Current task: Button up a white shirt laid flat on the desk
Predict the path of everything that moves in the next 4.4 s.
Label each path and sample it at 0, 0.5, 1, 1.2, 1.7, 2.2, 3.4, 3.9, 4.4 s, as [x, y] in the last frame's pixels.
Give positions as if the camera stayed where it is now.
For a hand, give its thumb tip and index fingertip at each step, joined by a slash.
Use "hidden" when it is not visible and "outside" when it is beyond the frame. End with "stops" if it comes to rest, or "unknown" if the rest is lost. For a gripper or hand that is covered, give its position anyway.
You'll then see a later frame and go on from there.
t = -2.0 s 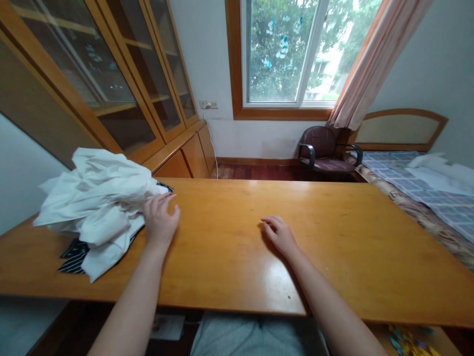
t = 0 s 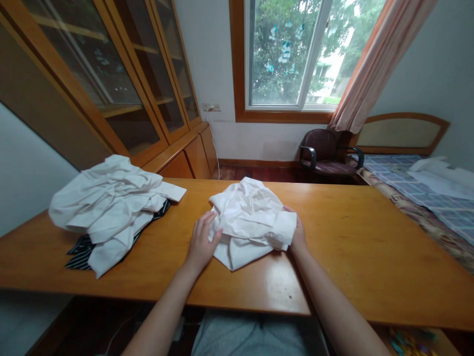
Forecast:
white button-up shirt: [250, 221] [244, 221] [250, 211] [234, 220] [231, 220] [230, 220] [248, 217] [250, 215] [259, 212]
left hand: [220, 230]/[218, 216] [219, 230]/[210, 215] [194, 212]/[189, 207] [166, 205]/[159, 204] [181, 209]/[178, 208] [182, 211]/[192, 195] [174, 197]/[181, 188] [193, 178]/[192, 170] [217, 231]/[222, 227]

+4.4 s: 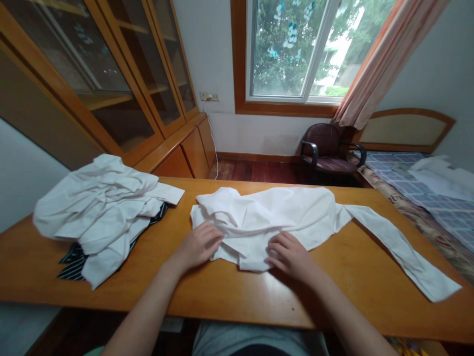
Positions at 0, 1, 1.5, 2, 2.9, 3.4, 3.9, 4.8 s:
white button-up shirt: [263, 222] [261, 217] [239, 222] [240, 221] [239, 212] [242, 219] [241, 219] [247, 228]
left hand: [218, 241]/[223, 236] [178, 213]/[185, 205] [158, 201]/[160, 189] [258, 247]/[267, 223] [214, 198]/[216, 191] [197, 190]/[198, 185] [190, 190]/[193, 185] unknown
right hand: [269, 258]/[267, 247] [342, 210]/[339, 203] [292, 229]/[290, 227] [280, 247]/[271, 244] [313, 235]/[304, 227] [338, 223]/[330, 214] [325, 225]/[317, 216] [304, 227]/[299, 225]

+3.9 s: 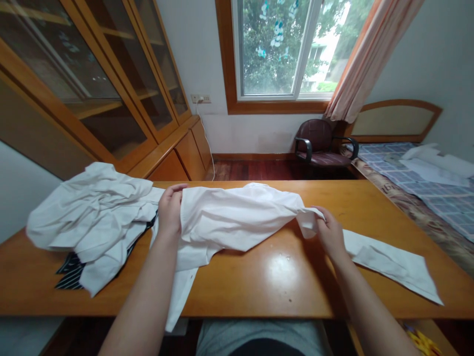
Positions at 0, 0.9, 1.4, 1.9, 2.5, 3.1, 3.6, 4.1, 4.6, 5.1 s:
white button-up shirt: [236, 218] [242, 225] [241, 225] [245, 219] [250, 228] [259, 231] [266, 240] [265, 243] [263, 242] [268, 240]
right hand: [317, 217]/[310, 209] [298, 221]/[293, 219] [268, 239]/[267, 225] [310, 202]/[303, 197] [300, 240]/[291, 242] [319, 210]/[309, 212] [308, 213]/[308, 213] [310, 219]/[312, 215] [326, 227]/[317, 220] [332, 216]/[331, 213]

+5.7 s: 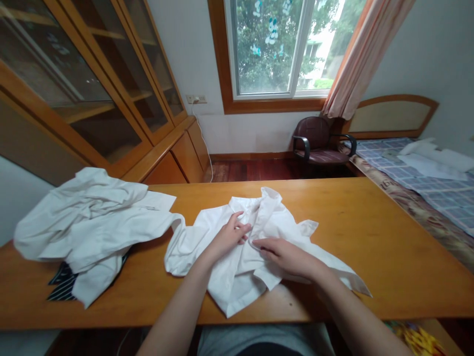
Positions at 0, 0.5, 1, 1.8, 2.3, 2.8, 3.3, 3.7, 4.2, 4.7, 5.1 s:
white button-up shirt: [256, 242] [257, 243] [256, 239] [264, 249] [255, 254] [255, 264] [252, 265] [257, 272] [256, 274] [249, 275] [250, 268]
left hand: [248, 224]/[244, 214] [254, 240]/[257, 222] [232, 230]/[231, 217] [221, 225]/[227, 223] [207, 237]/[210, 228] [205, 236]/[210, 230] [215, 214]/[220, 201] [208, 215]/[211, 208] [213, 217]/[217, 209] [220, 223]/[224, 215] [220, 208]/[220, 208]
right hand: [262, 254]/[248, 245] [300, 223]/[298, 215] [314, 215]/[316, 214] [320, 216]/[316, 207] [312, 231]/[298, 226] [335, 230]/[325, 224] [273, 207]/[271, 195] [291, 216]/[290, 215] [277, 207]/[272, 207] [255, 214]/[251, 211] [251, 200]/[251, 197]

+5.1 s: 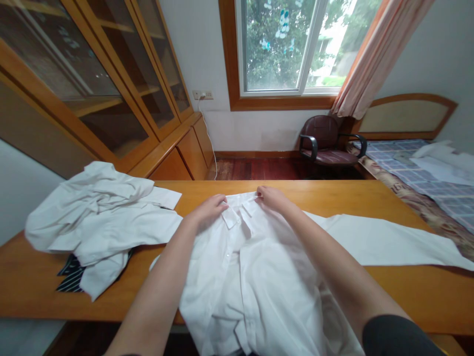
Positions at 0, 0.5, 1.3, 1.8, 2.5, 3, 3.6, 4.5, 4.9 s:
white button-up shirt: [256, 269] [254, 268] [258, 269] [252, 266] [250, 255] stops
left hand: [227, 206]/[226, 206] [222, 202]/[222, 202] [241, 213]/[244, 213] [239, 217]/[241, 214] [237, 214]/[242, 215] [242, 214]/[245, 215] stops
right hand: [258, 199]/[257, 196] [259, 213]/[256, 209] [270, 217]/[267, 210] [248, 212]/[245, 211] stops

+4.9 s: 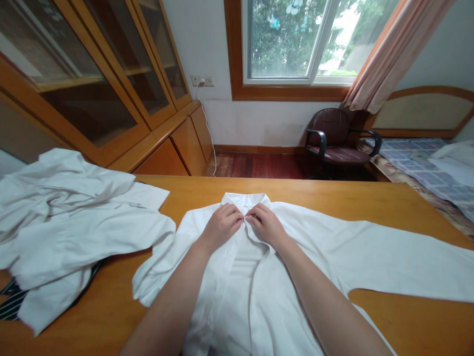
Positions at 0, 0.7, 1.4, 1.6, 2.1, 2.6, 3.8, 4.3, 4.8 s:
right hand: [248, 218]/[246, 219] [250, 215]/[253, 211] [250, 218]/[246, 217] [249, 218]/[245, 218] [249, 219]/[244, 219] [248, 218]/[247, 220] stops

